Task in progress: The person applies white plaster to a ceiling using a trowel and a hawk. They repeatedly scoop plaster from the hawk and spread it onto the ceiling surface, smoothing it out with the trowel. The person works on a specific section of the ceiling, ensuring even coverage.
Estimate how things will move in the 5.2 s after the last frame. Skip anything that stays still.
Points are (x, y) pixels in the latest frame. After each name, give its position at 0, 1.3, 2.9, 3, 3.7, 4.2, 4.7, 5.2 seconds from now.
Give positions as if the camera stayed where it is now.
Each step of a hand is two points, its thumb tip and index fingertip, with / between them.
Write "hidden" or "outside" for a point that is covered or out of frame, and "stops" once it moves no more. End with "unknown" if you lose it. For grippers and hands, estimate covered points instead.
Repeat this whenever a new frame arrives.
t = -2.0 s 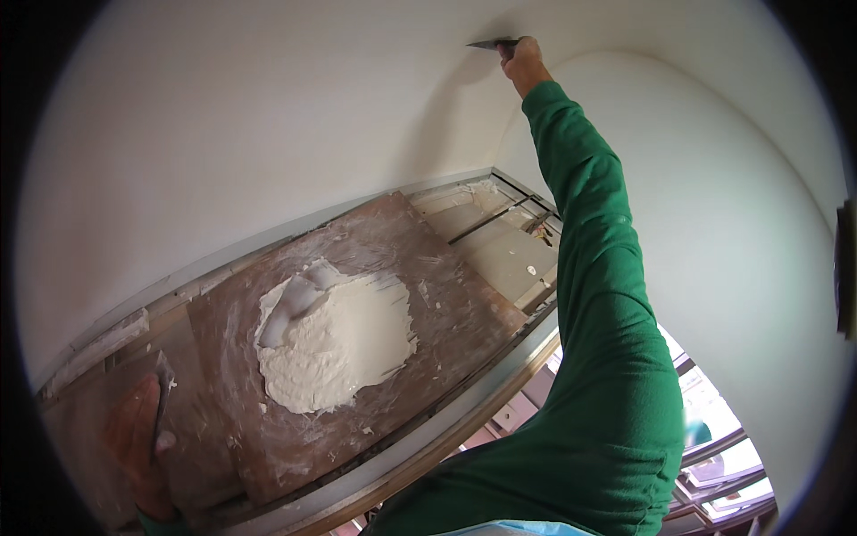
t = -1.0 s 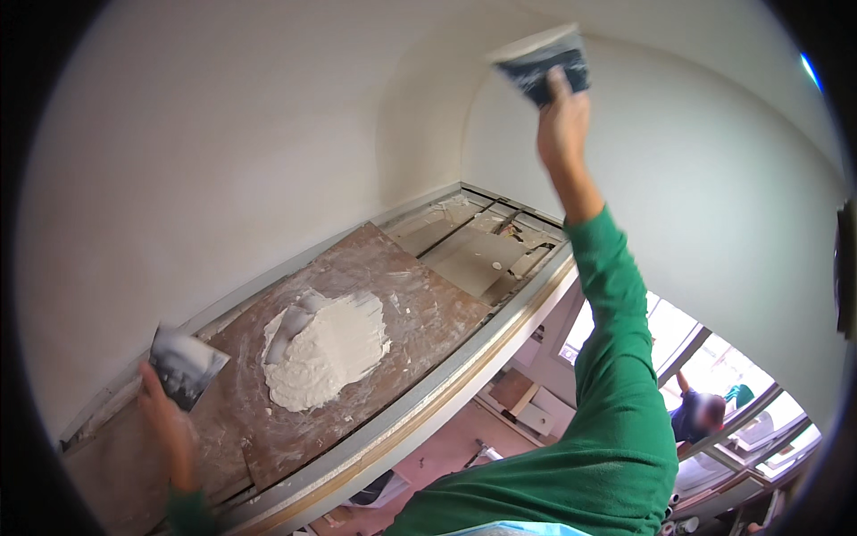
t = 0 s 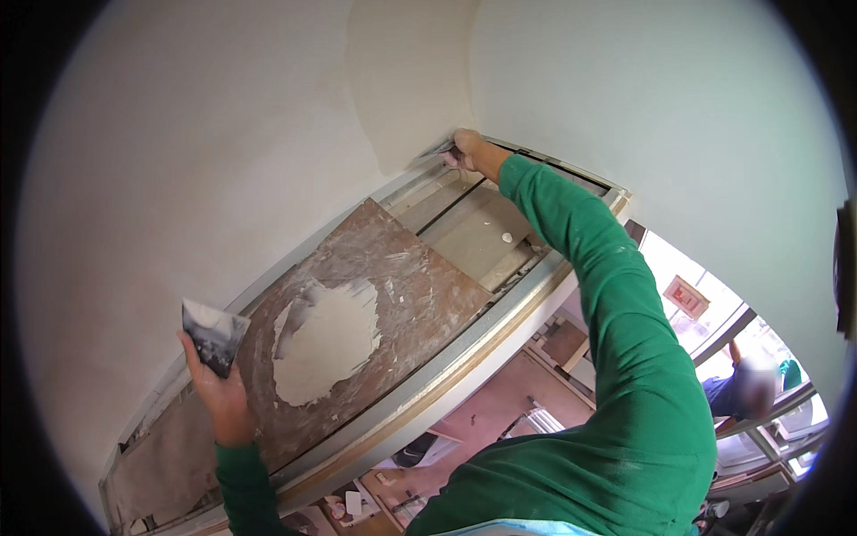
wide dark blue plaster scraper: (441, 150) (430, 11) (414, 168) (413, 170) (371, 66) outside outside (379, 231)
smaller gray-black plaster scraper: (213, 336) (208, 341) (209, 349) (211, 351) (206, 346) (205, 341) (208, 339) (265, 330)
left hand: (180, 333)/(195, 317) (215, 362)/(175, 338) (209, 368)/(175, 347) (206, 366)/(175, 348) (173, 358)/(185, 338) (170, 353)/(184, 330) (172, 351)/(188, 330) (216, 335)/(239, 309)
right hand: (448, 135)/(440, 139) outside/(437, 0) (417, 160)/(411, 165) (416, 161)/(409, 166) (386, 50)/(375, 57) outside outside (411, 237)/(392, 217)

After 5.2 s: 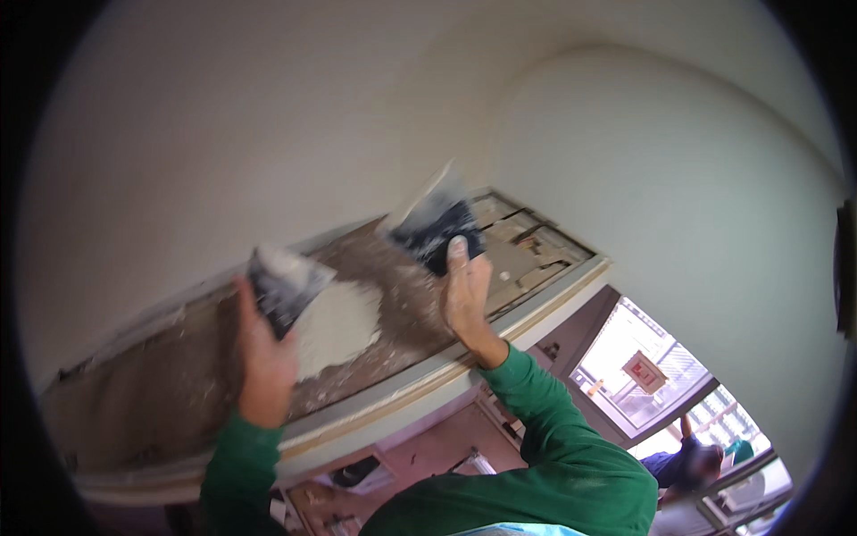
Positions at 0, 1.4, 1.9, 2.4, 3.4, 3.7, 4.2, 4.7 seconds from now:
wide dark blue plaster scraper: (435, 225) (347, 239) (341, 309) (377, 313) (286, 308) (279, 305) (325, 251) (331, 234)
smaller gray-black plaster scraper: (285, 288) (212, 291) (184, 305) (186, 305) (260, 316) (248, 321) (280, 328) (271, 303)
left hand: (237, 276)/(264, 262) (172, 289)/(193, 277) (156, 306)/(168, 306) (156, 305)/(168, 305) (227, 300)/(251, 300) (224, 302)/(253, 297) (244, 310)/(271, 311) (230, 295)/(255, 288)
right hand: (465, 235)/(446, 218) (372, 238)/(362, 244) (379, 290)/(335, 305) (409, 291)/(373, 311) (322, 315)/(284, 299) (322, 314)/(279, 305) (349, 234)/(335, 238) (360, 231)/(342, 240)

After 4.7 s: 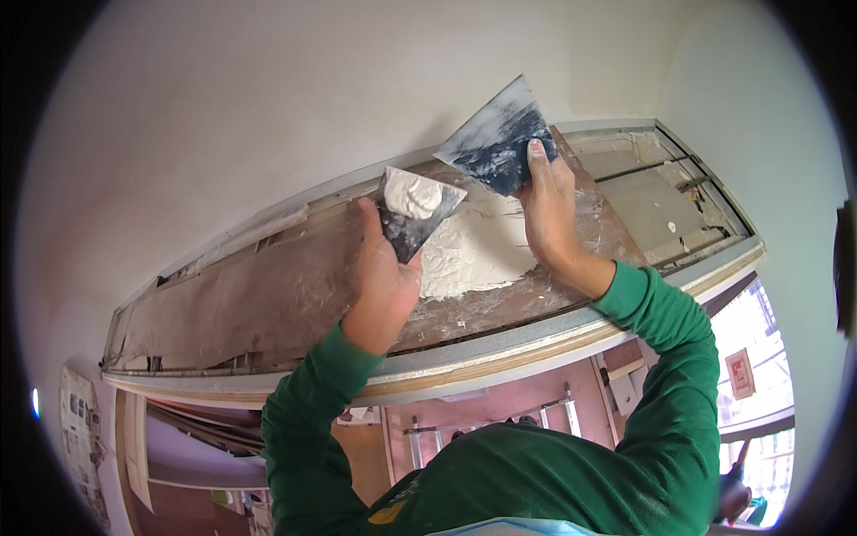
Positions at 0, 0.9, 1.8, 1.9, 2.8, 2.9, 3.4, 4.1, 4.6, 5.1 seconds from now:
wide dark blue plaster scraper: (502, 141) (549, 80) (526, 109) (525, 100) (455, 104) (452, 124) (365, 133) (343, 153) (358, 134) (321, 246)
smaller gray-black plaster scraper: (415, 210) (322, 194) (320, 191) (320, 193) (327, 185) (322, 182) (258, 205) (238, 222) (253, 219) (228, 232)
left hand: (366, 199)/(397, 192) (291, 200)/(305, 192) (285, 198)/(298, 192) (286, 197)/(299, 192) (288, 195)/(305, 189) (281, 197)/(298, 189) (223, 226)/(241, 215) (211, 248)/(231, 230) (224, 244)/(246, 227) (206, 276)/(227, 245)
right hand: (540, 143)/(513, 150) (560, 72)/(558, 63) (536, 99)/(532, 93) (540, 98)/(536, 92) (466, 104)/(464, 96) (453, 108)/(451, 100) (372, 126)/(370, 118) (334, 146)/(331, 137) (359, 126)/(362, 128) (351, 229)/(337, 238)

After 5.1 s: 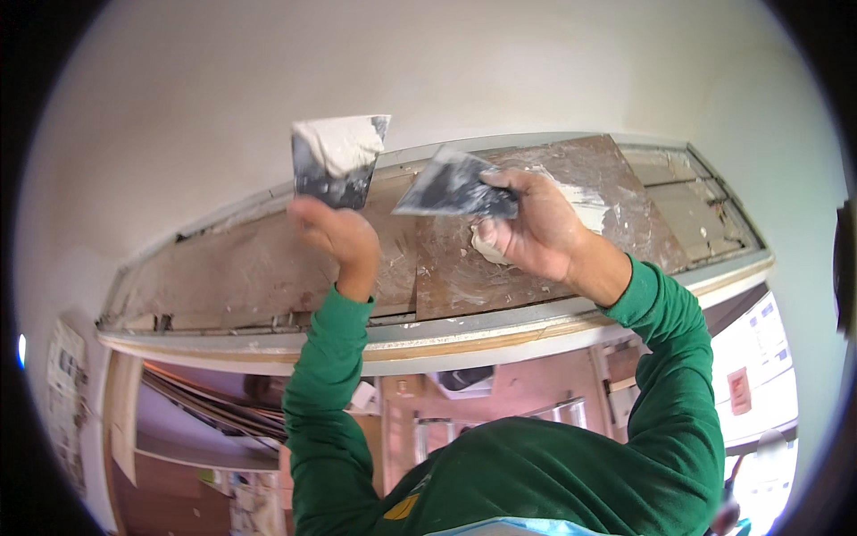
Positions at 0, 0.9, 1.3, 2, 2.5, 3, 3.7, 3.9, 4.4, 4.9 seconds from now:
wide dark blue plaster scraper: (455, 188) (642, 124) (622, 136) (636, 76) (690, 5) hidden (601, 223) (604, 130) (602, 183) (635, 132)
smaller gray-black plaster scraper: (336, 159) (384, 182) (346, 185) (351, 189) (364, 185) (376, 186) (544, 172) (562, 185) (575, 163) (408, 213)
left hand: (304, 199)/(323, 177) (377, 210)/(385, 183) (330, 201)/(331, 186) (335, 203)/(338, 188) (347, 203)/(348, 184) (364, 196)/(360, 184) (523, 132)/(569, 148) (518, 133)/(551, 141) (558, 213)/(558, 152) (394, 241)/(407, 209)
right hand: (492, 176)/(475, 182) (653, 123)/(645, 118) (637, 131)/(631, 132) (654, 70)/(648, 67) (711, 8)/outside unknown

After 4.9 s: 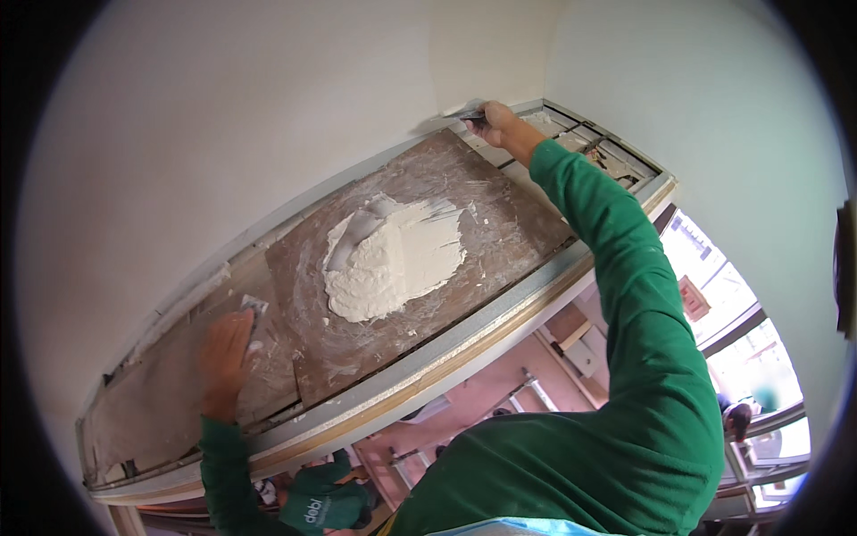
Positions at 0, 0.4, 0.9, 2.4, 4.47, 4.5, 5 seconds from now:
wide dark blue plaster scraper: (469, 115) (453, 124) (455, 78) outside (477, 118) (475, 116) (465, 36)
smaller gray-black plaster scraper: (252, 315) (228, 316) (229, 314) (246, 282) (232, 275) (233, 276) (232, 288)
left hand: (253, 345)/(248, 313) (228, 337)/(222, 309) (230, 336)/(222, 308) (202, 277)/(223, 264) (231, 302)/(222, 276) (230, 305)/(221, 279) (230, 310)/(222, 282)
right hand: (474, 107)/(463, 108) (463, 113)/(457, 112) (466, 62)/(464, 61) (589, 17)/(576, 1) (479, 107)/(472, 108) (476, 106)/(470, 107) (479, 23)/(474, 25)

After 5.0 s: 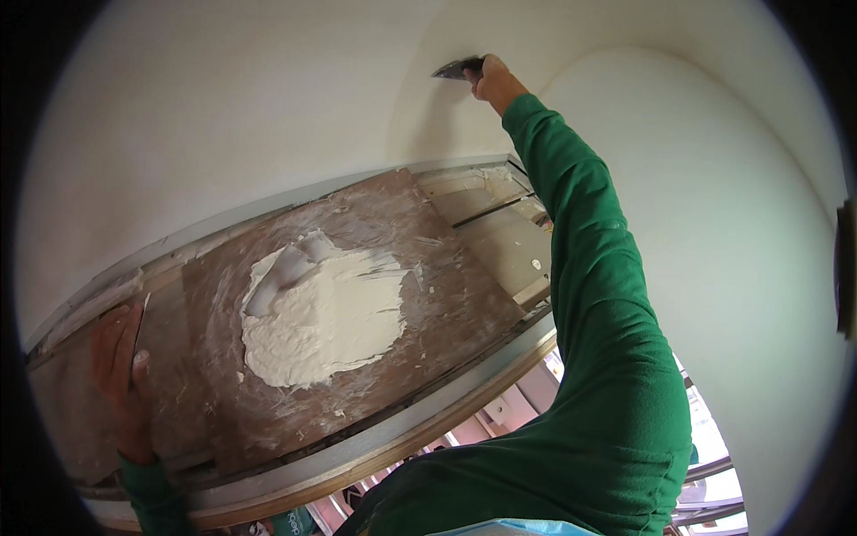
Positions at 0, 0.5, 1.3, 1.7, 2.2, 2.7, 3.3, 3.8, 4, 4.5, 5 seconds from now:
wide dark blue plaster scraper: (459, 68) (523, 4) (711, 76) (428, 400) (466, 133) (426, 162) (437, 83) (484, 8) outside (682, 7) (543, 148)
smaller gray-black plaster scraper: (141, 322) (138, 342) (151, 312) (314, 241) (161, 291) (131, 330) (133, 329) (122, 344) (125, 336) (134, 321) (230, 230)
left hand: (137, 350)/(130, 311) (139, 368)/(130, 324) (120, 328)/(121, 302) (266, 238)/(346, 248) (93, 277)/(130, 239) (125, 358)/(89, 314) (100, 341)/(98, 308) (76, 341)/(95, 312) (80, 329)/(99, 303) (84, 321)/(107, 295) (165, 227)/(201, 197)
right hand: (478, 60)/(473, 60) (561, 5)/outside (723, 89)/(713, 72) (471, 379)/(444, 394) (475, 129)/(463, 128) (433, 153)/(425, 153) (448, 72)/(445, 75) (524, 1)/outside outside (696, 14)/outside (558, 202)/(533, 172)

